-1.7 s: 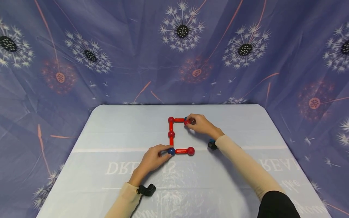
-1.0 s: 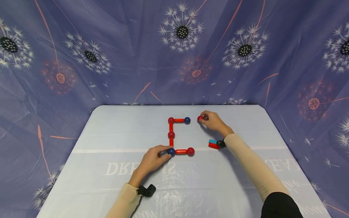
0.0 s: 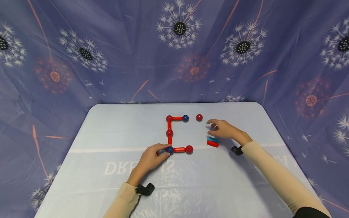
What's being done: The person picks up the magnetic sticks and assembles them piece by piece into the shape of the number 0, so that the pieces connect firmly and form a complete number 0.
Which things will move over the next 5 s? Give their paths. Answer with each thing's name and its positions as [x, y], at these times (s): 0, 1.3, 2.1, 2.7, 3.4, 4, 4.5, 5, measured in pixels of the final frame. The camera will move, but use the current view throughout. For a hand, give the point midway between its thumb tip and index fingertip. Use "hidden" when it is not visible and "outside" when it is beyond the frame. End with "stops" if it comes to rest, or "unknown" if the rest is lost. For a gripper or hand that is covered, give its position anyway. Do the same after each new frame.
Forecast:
red magnetic ball: [199, 117] [199, 117] [199, 117] [199, 117] [199, 118] [197, 119] [189, 128] [186, 133]
light blue magnetic stick: [212, 139] [199, 135] [189, 139] [188, 141] stops
right hand: [208, 129] [198, 133] [189, 137] [192, 131] [199, 117] [198, 119] [190, 129] [188, 133]

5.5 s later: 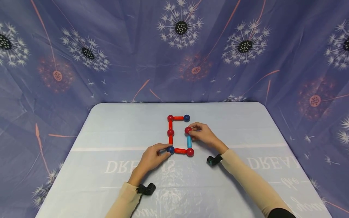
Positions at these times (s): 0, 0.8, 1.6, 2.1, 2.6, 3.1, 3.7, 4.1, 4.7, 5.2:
red magnetic ball: [188, 130] [188, 132] [188, 133] [188, 133] [188, 133] [188, 133] [188, 133] [187, 132] [185, 128] [184, 122]
light blue magnetic stick: [189, 142] [189, 142] [189, 142] [189, 142] [189, 142] [189, 142] [189, 142] [189, 142] [186, 135] [185, 129]
red magnetic stick: hidden hidden [213, 142] [206, 138] [193, 128] [188, 125] [187, 125] [187, 125] [184, 121] [183, 116]
red and blue magnetic stick-and-ball frame: [171, 133] [171, 133] [171, 133] [171, 133] [171, 133] [171, 133] [171, 133] [170, 132] [169, 128] [168, 123]
left hand: [170, 152] [170, 152] [170, 152] [170, 152] [170, 152] [170, 152] [170, 152] [170, 151] [168, 145] [167, 137]
right hand: [189, 131] [190, 132] [210, 144] [203, 137] [192, 125] [188, 121] [188, 121] [187, 125] [184, 127] [183, 120]

